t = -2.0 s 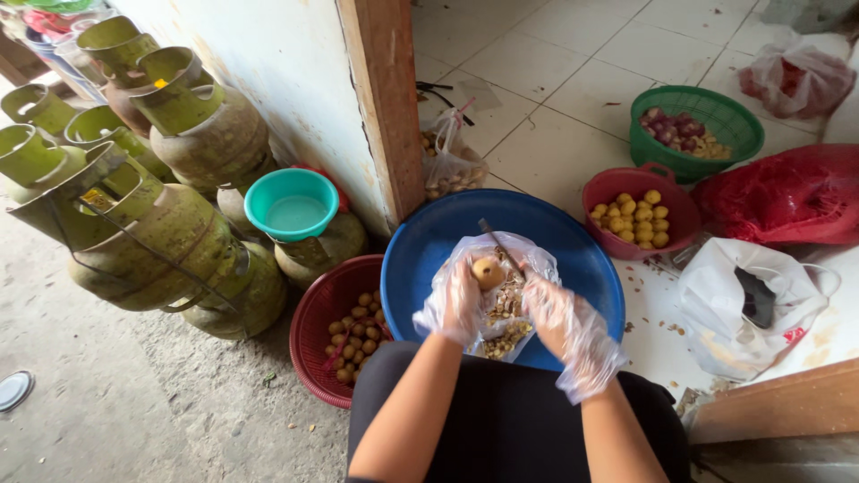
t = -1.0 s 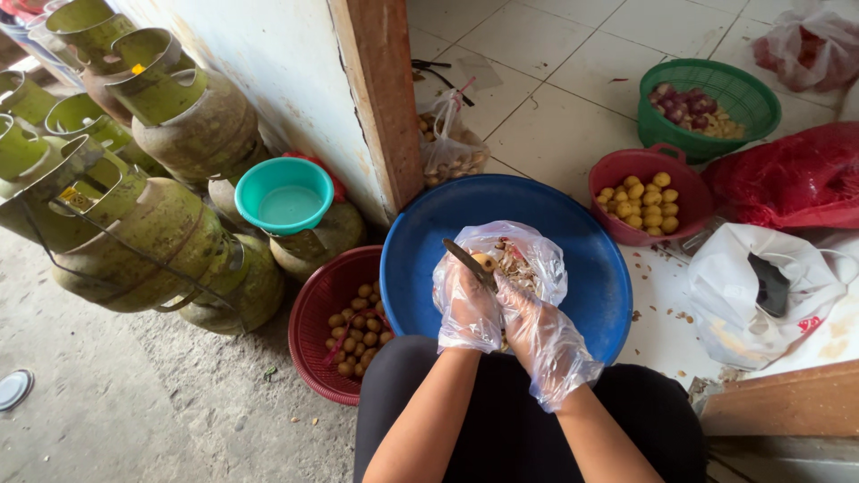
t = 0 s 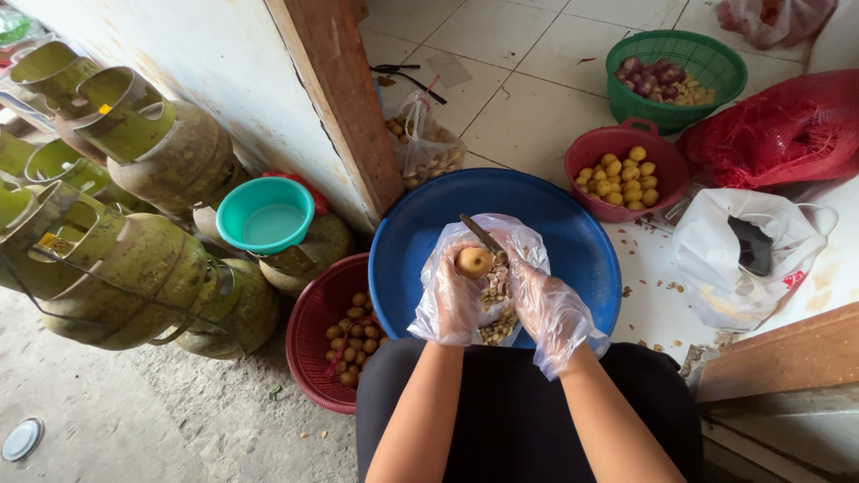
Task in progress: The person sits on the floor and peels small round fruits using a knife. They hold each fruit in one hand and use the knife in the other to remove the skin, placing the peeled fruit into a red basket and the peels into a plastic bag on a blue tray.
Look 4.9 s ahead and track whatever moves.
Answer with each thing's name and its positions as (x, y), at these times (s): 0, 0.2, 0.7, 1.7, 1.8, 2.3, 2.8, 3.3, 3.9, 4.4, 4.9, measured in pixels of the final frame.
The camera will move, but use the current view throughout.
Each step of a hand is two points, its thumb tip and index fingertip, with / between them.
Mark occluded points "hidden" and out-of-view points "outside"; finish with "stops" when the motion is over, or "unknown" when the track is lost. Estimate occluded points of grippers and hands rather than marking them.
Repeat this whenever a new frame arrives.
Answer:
dark-bladed knife: (487, 240) (473, 242) (460, 254) (471, 241) (469, 248) (463, 251) (485, 236) (467, 248) (451, 256) (460, 252) (478, 236)
left hand: (453, 250)/(470, 252) (448, 250)/(468, 252) (445, 256)/(463, 253) (441, 248)/(467, 248) (440, 252)/(462, 248) (444, 254)/(462, 250) (458, 249)/(482, 248) (451, 246)/(480, 255) (451, 256)/(467, 253) (472, 254)/(468, 249) (477, 253)/(478, 261)
right hand: (524, 289)/(514, 255) (509, 288)/(501, 261) (493, 295)/(483, 271) (504, 288)/(505, 274) (503, 295)/(496, 283) (493, 295)/(496, 283) (507, 273)/(504, 268) (505, 284)/(496, 262) (500, 296)/(480, 261) (492, 285)/(488, 270) (501, 278)/(495, 261)

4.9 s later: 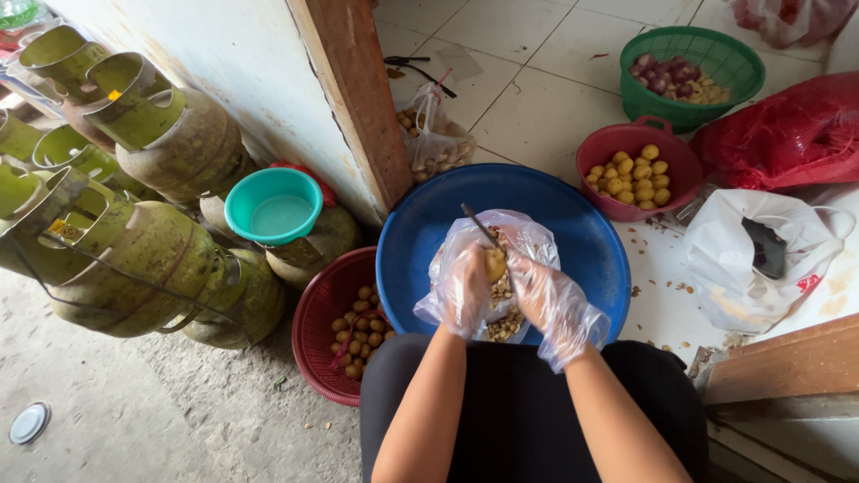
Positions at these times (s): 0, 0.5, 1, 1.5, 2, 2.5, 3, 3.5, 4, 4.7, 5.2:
small round yellow-brown fruit: (493, 264) (484, 263) (476, 252) (473, 250) (471, 251) (475, 251) (475, 250) (476, 254) (497, 268) (507, 270) (480, 254)
dark-bladed knife: (486, 232) (480, 247) (473, 244) (463, 253) (463, 255) (467, 249) (472, 251) (467, 253) (483, 234) (495, 229) (477, 240)
left hand: (483, 249)/(484, 257) (471, 256)/(477, 240) (453, 241)/(478, 241) (465, 248)/(472, 248) (455, 247)/(467, 245) (468, 255)/(468, 240) (465, 246)/(468, 231) (465, 248)/(466, 238) (480, 253)/(491, 261) (492, 255)/(495, 262) (459, 237)/(482, 240)
right hand: (508, 275)/(502, 257) (511, 281)/(509, 270) (504, 280)/(500, 267) (502, 284)/(490, 254) (501, 288)/(493, 274) (501, 284)/(494, 268) (509, 288)/(505, 275) (504, 286)/(496, 271) (513, 271)/(510, 266) (521, 262)/(519, 261) (504, 278)/(501, 260)

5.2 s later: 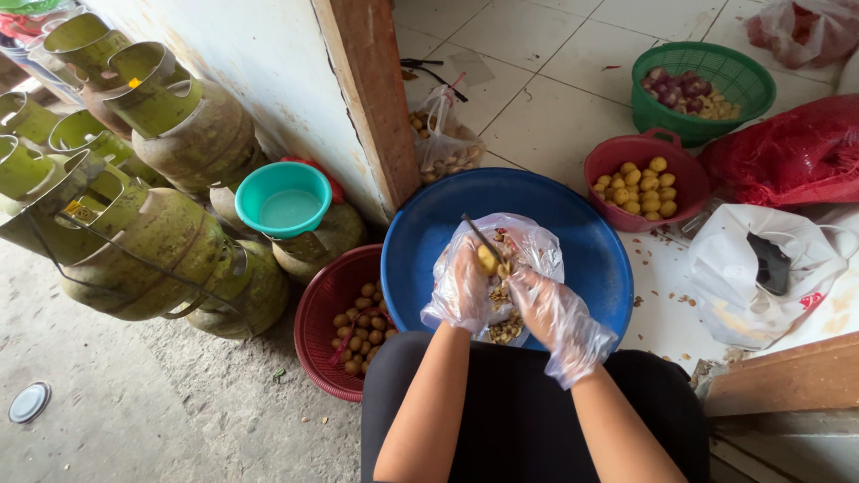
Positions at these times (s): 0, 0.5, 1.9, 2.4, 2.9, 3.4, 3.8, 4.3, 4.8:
dark-bladed knife: (486, 243) (475, 252) (488, 242) (472, 254) (482, 241) (484, 246) (501, 233) (469, 251) (477, 242)

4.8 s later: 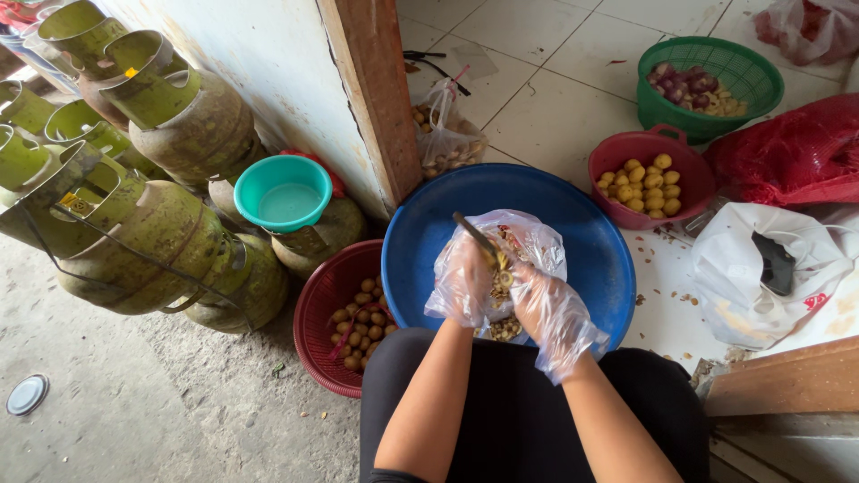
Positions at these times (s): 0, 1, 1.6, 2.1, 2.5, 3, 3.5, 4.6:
dark-bladed knife: (481, 237) (497, 226) (497, 227) (500, 226) (473, 245) (488, 224) (482, 236) (494, 234)
left hand: (472, 236)/(489, 241) (495, 241)/(500, 246) (478, 234)/(499, 245) (482, 231)/(508, 236) (481, 246)/(493, 241) (478, 237)/(499, 245) (463, 235)/(486, 238) (481, 251)/(481, 233)
right hand: (517, 275)/(512, 268) (524, 268)/(523, 268) (518, 269)/(517, 271) (520, 264)/(519, 253) (505, 280)/(498, 251) (517, 264)/(515, 260) (509, 275)/(506, 267) (516, 273)/(513, 270)

